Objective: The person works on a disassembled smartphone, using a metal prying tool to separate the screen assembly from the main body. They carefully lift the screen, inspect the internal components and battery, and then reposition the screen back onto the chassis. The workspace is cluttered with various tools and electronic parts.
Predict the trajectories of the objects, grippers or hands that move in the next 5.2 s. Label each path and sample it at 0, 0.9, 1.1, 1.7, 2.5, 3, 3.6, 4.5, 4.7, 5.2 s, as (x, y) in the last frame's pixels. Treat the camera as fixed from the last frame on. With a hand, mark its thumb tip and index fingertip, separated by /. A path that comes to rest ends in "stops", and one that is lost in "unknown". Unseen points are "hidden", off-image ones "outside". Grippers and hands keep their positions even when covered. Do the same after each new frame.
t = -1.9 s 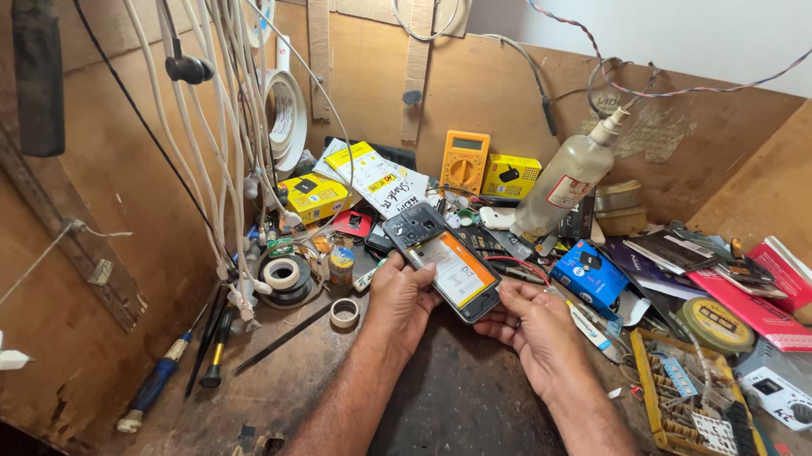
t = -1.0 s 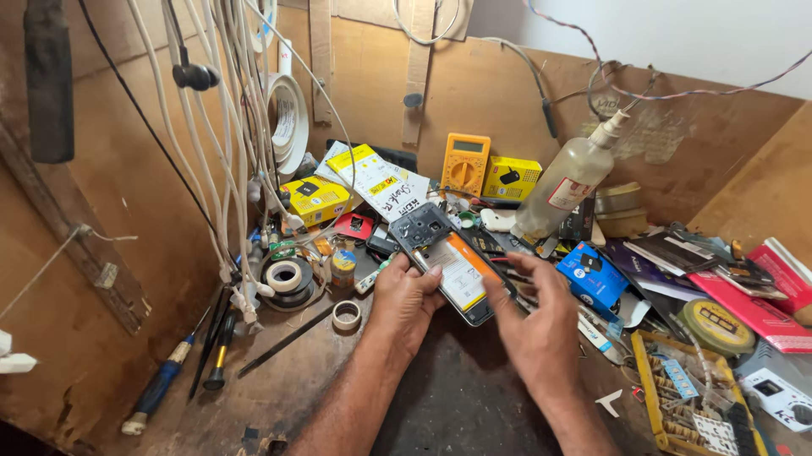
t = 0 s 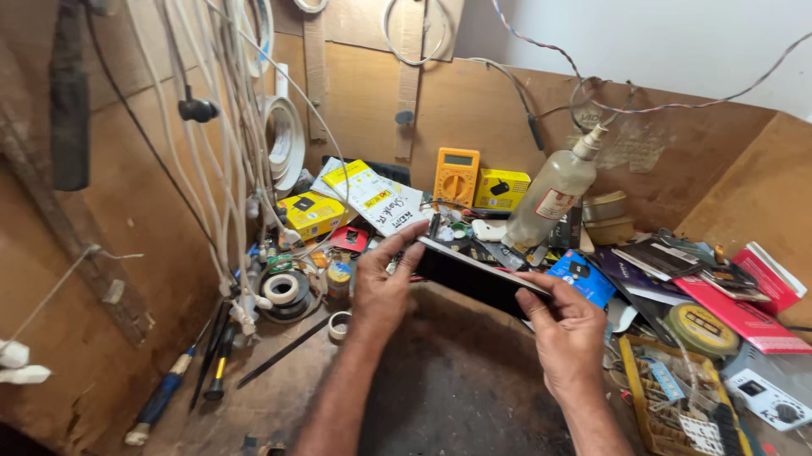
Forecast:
smartphone with exposed orange and white battery: (480, 277) (469, 288) (471, 292) (456, 289) (450, 285) (449, 287) (449, 286) (474, 277) stops
left hand: (423, 245)/(425, 222) (424, 267)/(423, 254) (432, 274)/(433, 262) (428, 273)/(431, 265) (424, 270)/(428, 260) (427, 272)/(428, 263) (428, 271)/(429, 260) (427, 269)/(424, 246) (419, 264)/(419, 247) (422, 259)/(425, 244)
right hand: (519, 293)/(519, 275) (496, 294)/(502, 278) (494, 293)/(501, 279) (478, 293)/(487, 278) (468, 287)/(471, 273) (480, 288)/(475, 281) (472, 287)/(471, 277) (508, 280)/(514, 269) stops

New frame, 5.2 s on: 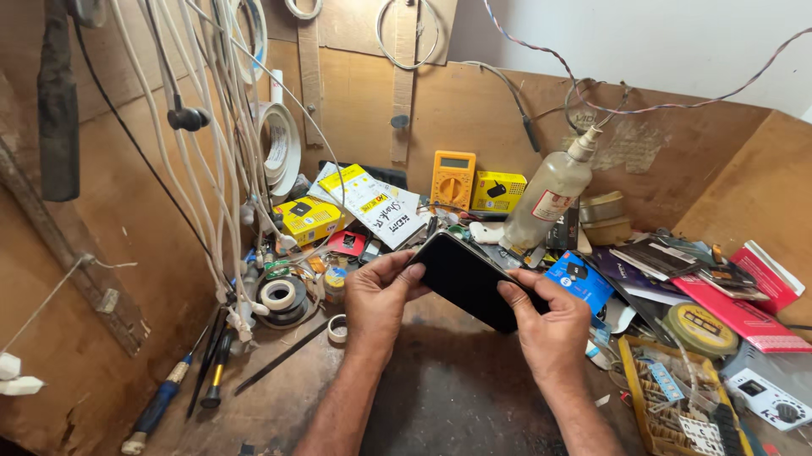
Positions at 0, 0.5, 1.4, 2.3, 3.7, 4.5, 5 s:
smartphone with exposed orange and white battery: (469, 281) (458, 278) (470, 304) (465, 303) (453, 277) (453, 271) (452, 288)
left hand: (420, 263)/(423, 248) (401, 265)/(407, 250) (430, 270)/(430, 280) (448, 285)/(441, 279) (385, 252)/(402, 254) (383, 253)/(398, 252) (400, 264)/(412, 266)
right hand: (503, 282)/(510, 270) (478, 302)/(493, 272) (534, 270)/(518, 272) (484, 292)/(486, 287) (540, 273)/(518, 271) (538, 271)/(516, 270) (490, 297)/(500, 265)

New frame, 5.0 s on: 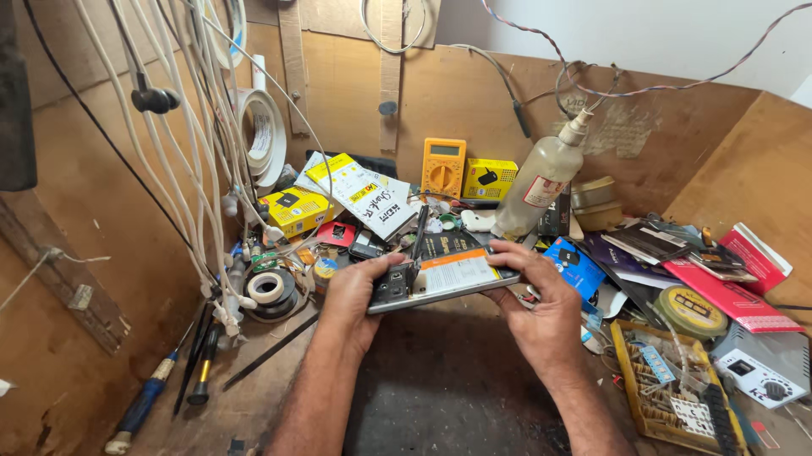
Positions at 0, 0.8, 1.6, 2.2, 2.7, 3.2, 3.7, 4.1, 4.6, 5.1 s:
smartphone with exposed orange and white battery: (443, 279) (440, 288) (443, 290) (439, 288) (420, 284) (408, 278) (408, 279) (444, 290) (442, 287) (439, 280)
left hand: (390, 256)/(402, 257) (383, 244)/(387, 230) (379, 242)/(389, 236) (377, 242)/(387, 238) (376, 243)/(387, 246) (383, 244)/(391, 244) (382, 242)/(396, 240) (384, 240)/(398, 240) (374, 242)/(387, 237) (360, 242)/(372, 236)
right hand: (481, 287)/(491, 254) (475, 286)/(479, 274) (460, 295)/(465, 282) (453, 298)/(458, 286) (425, 294)/(434, 273) (402, 266)/(409, 255) (405, 269)/(414, 252) (467, 296)/(472, 280) (482, 302)/(494, 282) (480, 310)/(496, 280)

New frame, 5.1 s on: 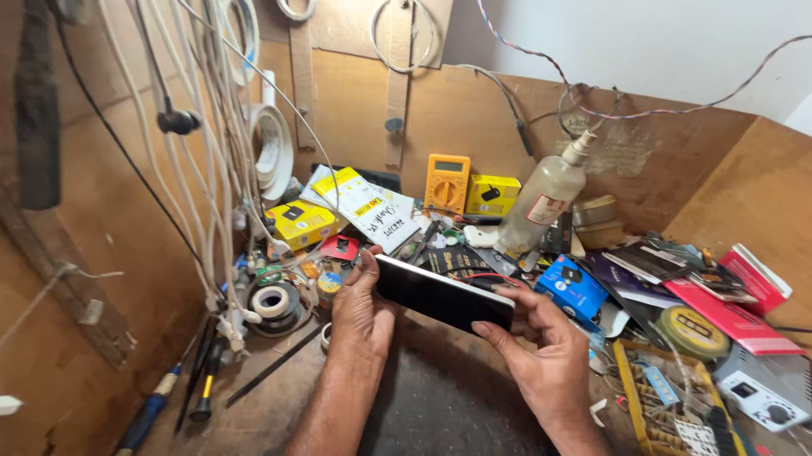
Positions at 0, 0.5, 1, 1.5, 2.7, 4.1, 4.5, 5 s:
smartphone with exposed orange and white battery: (443, 296) (448, 293) (432, 292) (426, 290) (400, 301) (465, 313) (421, 325) (430, 349)
left hand: (364, 257)/(377, 251) (380, 242)/(407, 224) (392, 277)/(381, 247) (390, 275)/(379, 247) (412, 280)/(413, 267) (455, 301)/(456, 279) (422, 295)/(430, 266) (422, 317)/(429, 296)
right hand: (484, 328)/(500, 298) (500, 328)/(499, 304) (510, 312)/(497, 289) (489, 315)/(471, 313) (468, 331)/(457, 328) (492, 316)/(475, 298) (557, 291)/(542, 296) (549, 290)/(533, 294)

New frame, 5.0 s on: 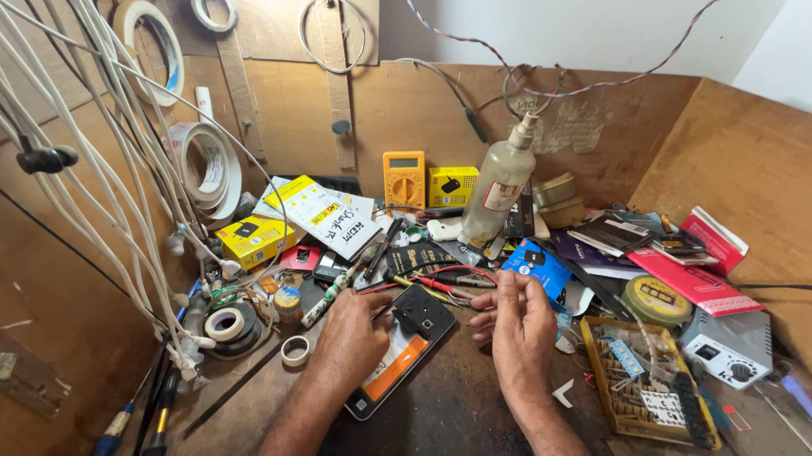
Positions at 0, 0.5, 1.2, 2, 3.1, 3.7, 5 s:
smartphone with exposed orange and white battery: (398, 351) (404, 331) (395, 331) stops
slim yellow precision screwdriver: (439, 294) (439, 294) (439, 294) (439, 294) (439, 294) (439, 294) (412, 275)
left hand: (387, 319)/(393, 297) (433, 366)/(421, 318) (419, 356)/(403, 326) stops
right hand: (507, 277)/(495, 282) (504, 277)/(488, 284) (500, 283)/(486, 289) (467, 321)/(474, 320) (441, 311)/(447, 310) (429, 316)/(441, 315) (412, 275)/(423, 268)

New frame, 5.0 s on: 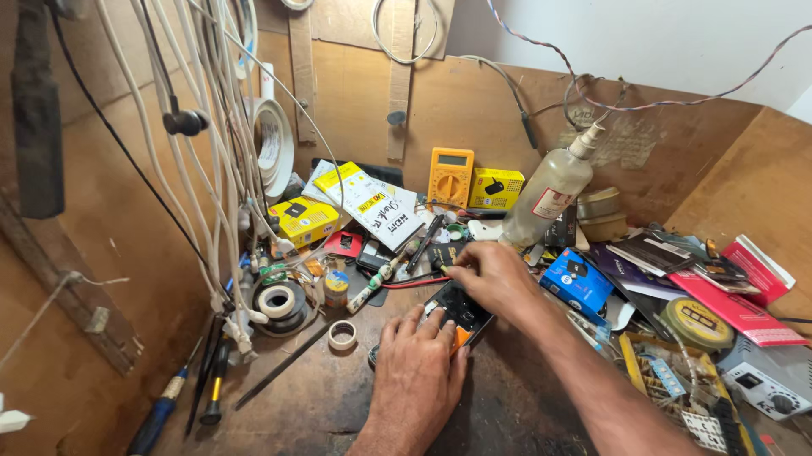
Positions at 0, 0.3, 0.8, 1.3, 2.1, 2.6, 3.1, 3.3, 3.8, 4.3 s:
smartphone with exposed orange and white battery: (436, 323) (436, 323) (441, 312) stops
slim yellow precision screwdriver: (450, 272) (446, 269) (517, 262) (517, 274) (509, 278) (505, 275) (501, 279) (487, 273) stops
left hand: (462, 351)/(448, 323) (462, 354)/(447, 323) (460, 338)/(453, 310) (461, 331)/(451, 288) (460, 329)/(456, 303) stops
right hand: (453, 273)/(463, 267) (448, 259)/(456, 259) (522, 251)/(534, 241) (511, 272)/(535, 240) (502, 276)/(527, 242) (495, 278)/(517, 243) (483, 274)/(503, 265) (476, 276)/(486, 261) stops

